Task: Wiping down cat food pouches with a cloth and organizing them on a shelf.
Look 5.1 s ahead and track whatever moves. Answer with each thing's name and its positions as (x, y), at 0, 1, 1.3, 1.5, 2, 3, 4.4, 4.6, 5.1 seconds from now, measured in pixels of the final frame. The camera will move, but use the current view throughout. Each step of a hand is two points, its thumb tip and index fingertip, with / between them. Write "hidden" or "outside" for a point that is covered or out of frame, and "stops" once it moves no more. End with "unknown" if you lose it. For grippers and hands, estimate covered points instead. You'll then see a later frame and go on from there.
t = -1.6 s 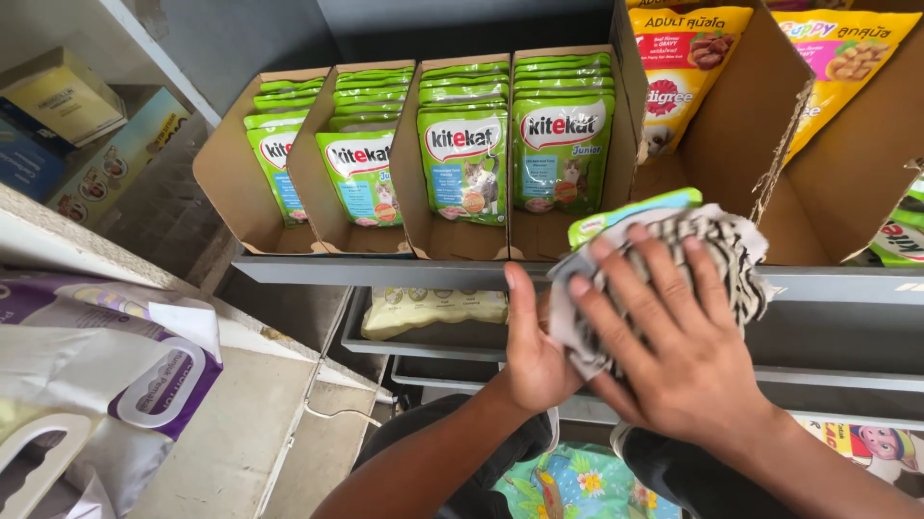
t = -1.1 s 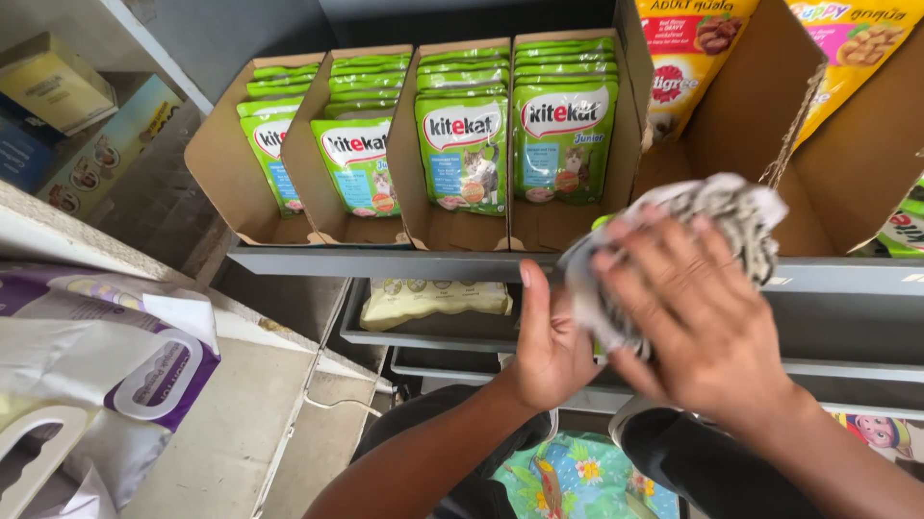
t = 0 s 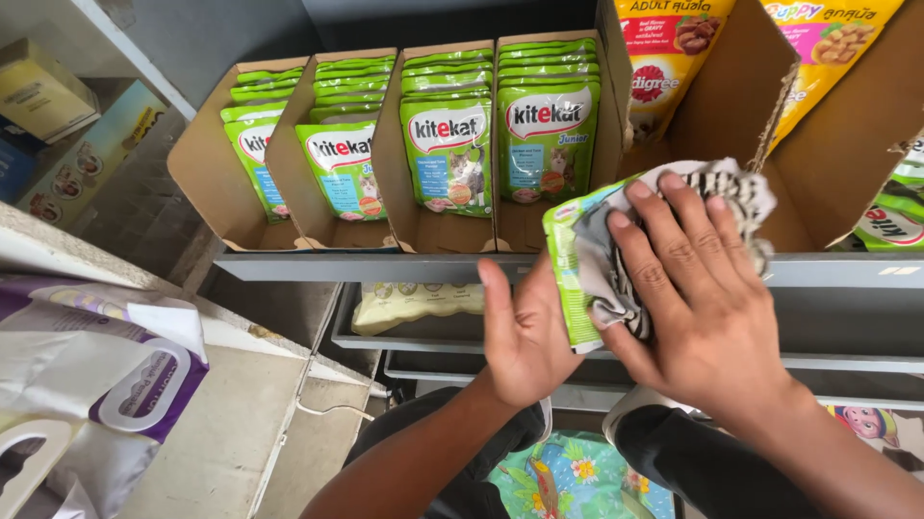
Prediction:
black-and-white striped cloth: (671, 242) (665, 251) (653, 259) (659, 261) (635, 282) (678, 240) (641, 254) (643, 280) (625, 263)
green Kitekat Junior pouch: (606, 259) (622, 273) (620, 258) (619, 248) (616, 242) (598, 258) (577, 238) (583, 241) (604, 234)
left hand: (484, 262)/(608, 214) (506, 264)/(613, 240) (510, 268)/(615, 243) (490, 266)/(609, 227) (487, 259)/(591, 229) (491, 257)/(592, 221) (480, 247)/(566, 203) (483, 251)/(571, 208) (486, 249)/(590, 216)
right hand: (594, 320)/(608, 224) (575, 335)/(587, 243) (577, 345)/(580, 255) (576, 341)/(589, 248) (566, 369)/(560, 282) (600, 318)/(598, 243) (588, 322)/(593, 250) (581, 336)/(595, 262) (568, 351)/(559, 276)

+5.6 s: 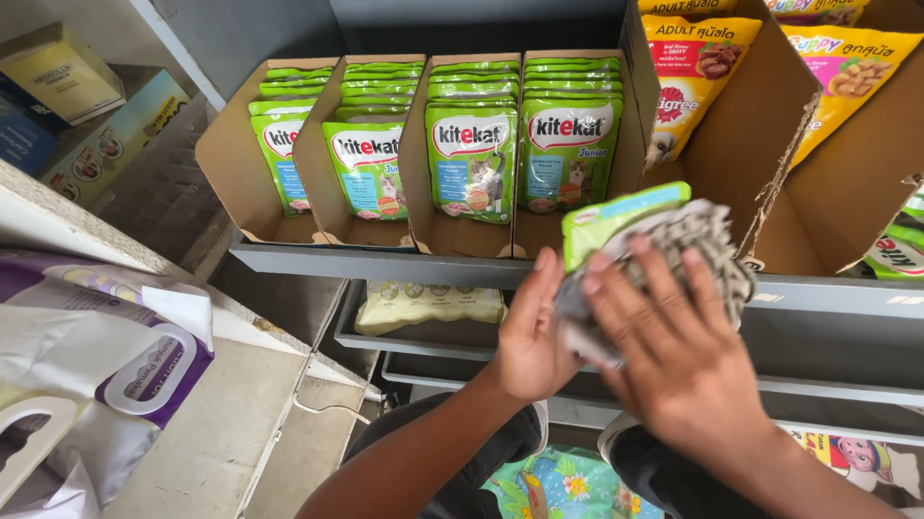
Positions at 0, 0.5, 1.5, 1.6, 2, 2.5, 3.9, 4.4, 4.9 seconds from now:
black-and-white striped cloth: (658, 274) (645, 266) (639, 297) (653, 264) (642, 263) (635, 284) (642, 274) (640, 269) (637, 288)
green Kitekat Junior pouch: (630, 245) (600, 238) (600, 229) (606, 240) (614, 233) (577, 216) (551, 217) (557, 221) (615, 276)
left hand: (539, 259)/(604, 240) (509, 243)/(596, 213) (509, 243)/(599, 215) (507, 242)/(600, 209) (508, 242)/(610, 221) (538, 258)/(558, 225) (502, 228)/(557, 177) (513, 231)/(567, 187) (550, 268)/(633, 254)
right hand: (593, 345)/(592, 273) (597, 342)/(591, 268) (585, 356)/(594, 285) (603, 329)/(613, 261) (599, 345)/(588, 269) (604, 342)/(580, 281) (620, 337)/(612, 260) (633, 331)/(623, 261) (597, 343)/(593, 274)

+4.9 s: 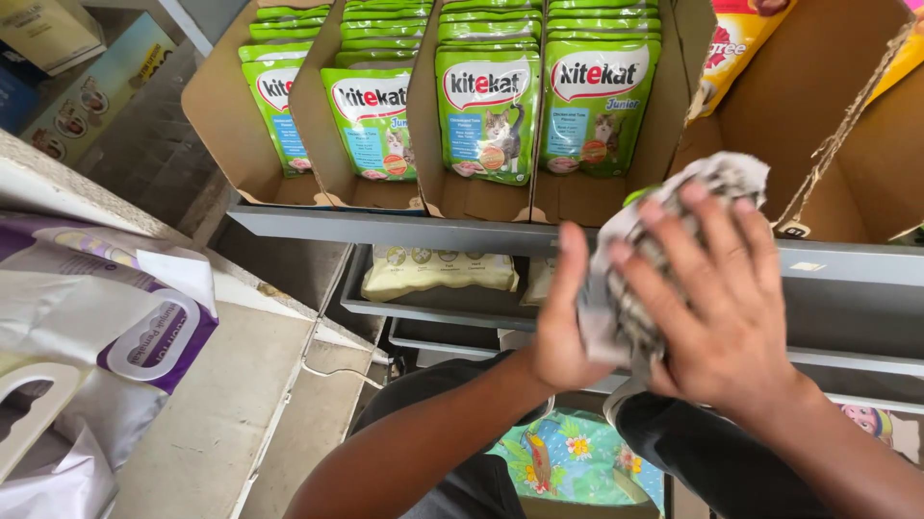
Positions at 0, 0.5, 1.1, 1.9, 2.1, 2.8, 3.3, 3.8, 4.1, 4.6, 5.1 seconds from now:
black-and-white striped cloth: (668, 259) (673, 267) (710, 231) (667, 270) (689, 254) (842, 249) (751, 237) (717, 344) (727, 374) (756, 429) (755, 427)
green Kitekat Junior pouch: (642, 245) (662, 203) (647, 260) (658, 209) (656, 207) (645, 200) (681, 256) (653, 231) (510, 124) (625, 20) (610, 105)
left hand: (569, 236)/(664, 221) (524, 236)/(658, 221) (550, 231)/(689, 206) (527, 226)/(649, 216) (557, 236)/(675, 234) (575, 208)/(617, 185) (654, 276)/(671, 209) (589, 255)/(585, 165) (509, 128)/(486, 36) outside/(557, 8) (593, 92)/(601, 52)
right hand: (619, 318)/(619, 243) (607, 347)/(616, 250) (643, 303)/(675, 194) (615, 343)/(616, 244) (615, 343)/(629, 233) (846, 269)/(867, 175) (679, 270)/(753, 166) (718, 265)/(676, 269) (696, 344)/(661, 330) (742, 451)/(717, 389) (745, 454)/(718, 395)

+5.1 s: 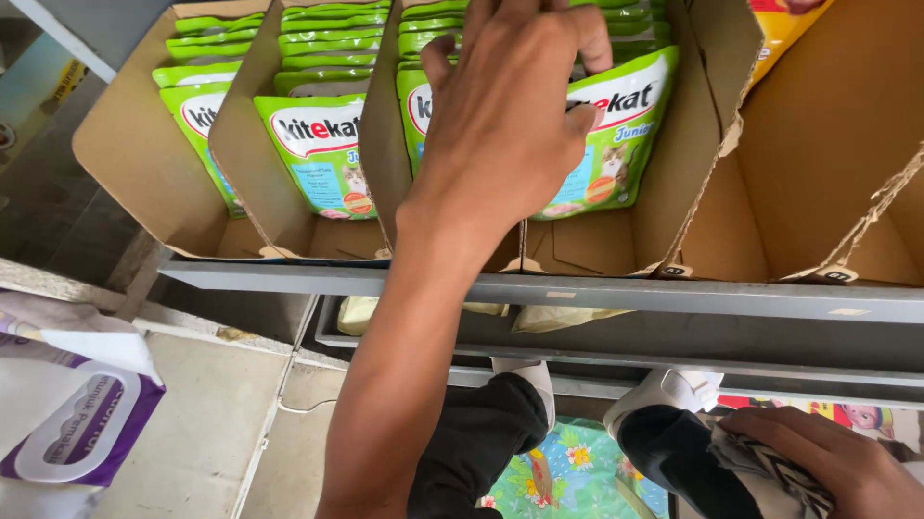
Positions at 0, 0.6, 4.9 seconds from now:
black-and-white striped cloth: (770, 469) (772, 489) hidden
left hand: (582, 116)/(590, 69) (659, 271)/(635, 294) (890, 236)/(874, 261)
right hand: (760, 499)/(727, 431) (758, 518)/(722, 437) unknown

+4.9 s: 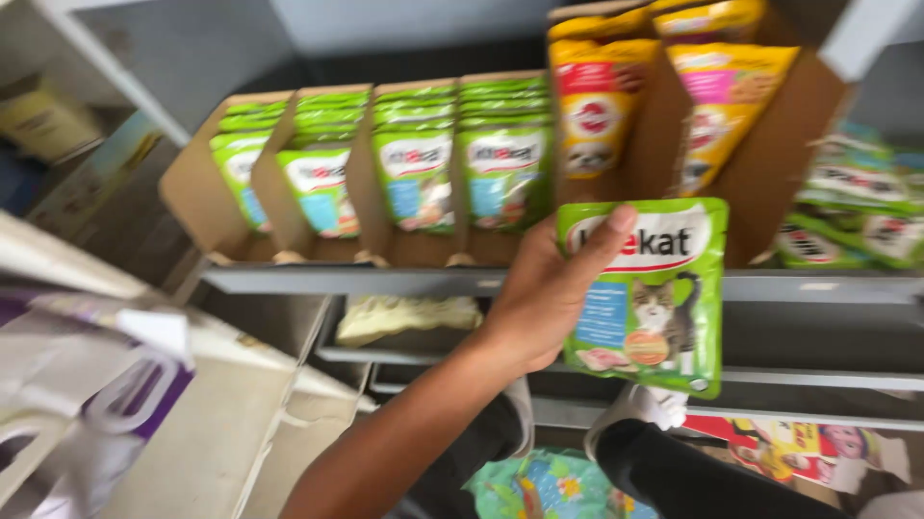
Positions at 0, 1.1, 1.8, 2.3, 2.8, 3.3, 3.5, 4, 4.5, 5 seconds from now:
black-and-white striped cloth: hidden (705, 237) (546, 254) (564, 292) (574, 270) (570, 290) (581, 267) (561, 298) (575, 271) (566, 292)
green Kitekat pouch with grey cat: (644, 296) (519, 247) (528, 246) (573, 272) (545, 273) (549, 275) (550, 276) (573, 270) (557, 278) (568, 263)
left hand: (618, 224)/(634, 246) (491, 247)/(517, 229) (431, 263)/(540, 229) (455, 277)/(556, 263) (442, 273)/(552, 255) (455, 287)/(558, 279) (449, 286)/(557, 269) (450, 284)/(546, 275) (450, 276)/(557, 262) (443, 279)/(542, 264)

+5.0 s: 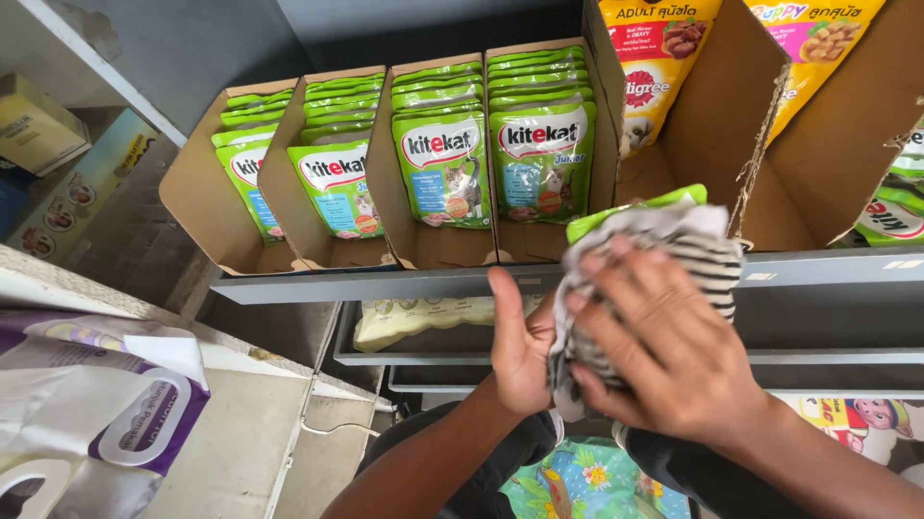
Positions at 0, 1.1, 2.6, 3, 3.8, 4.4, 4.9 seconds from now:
black-and-white striped cloth: (650, 296) (656, 299) (660, 273) (634, 318) (641, 314) (621, 334) (648, 282)
green Kitekat pouch with grey cat: (638, 259) hidden (540, 233) (539, 229) (538, 234) (547, 231) (603, 267)
left hand: (493, 281)/(607, 262) (520, 282)/(614, 269) (476, 238)/(545, 194) (451, 232)/(542, 167) (461, 235)/(557, 174) (467, 234)/(547, 184) (506, 277)/(628, 251)
right hand: (578, 352)/(586, 285) (586, 352)/(578, 292) (603, 328)/(585, 269) (576, 367)/(560, 306) (586, 361)/(568, 295) (585, 377)/(550, 321) (597, 339)/(618, 244)

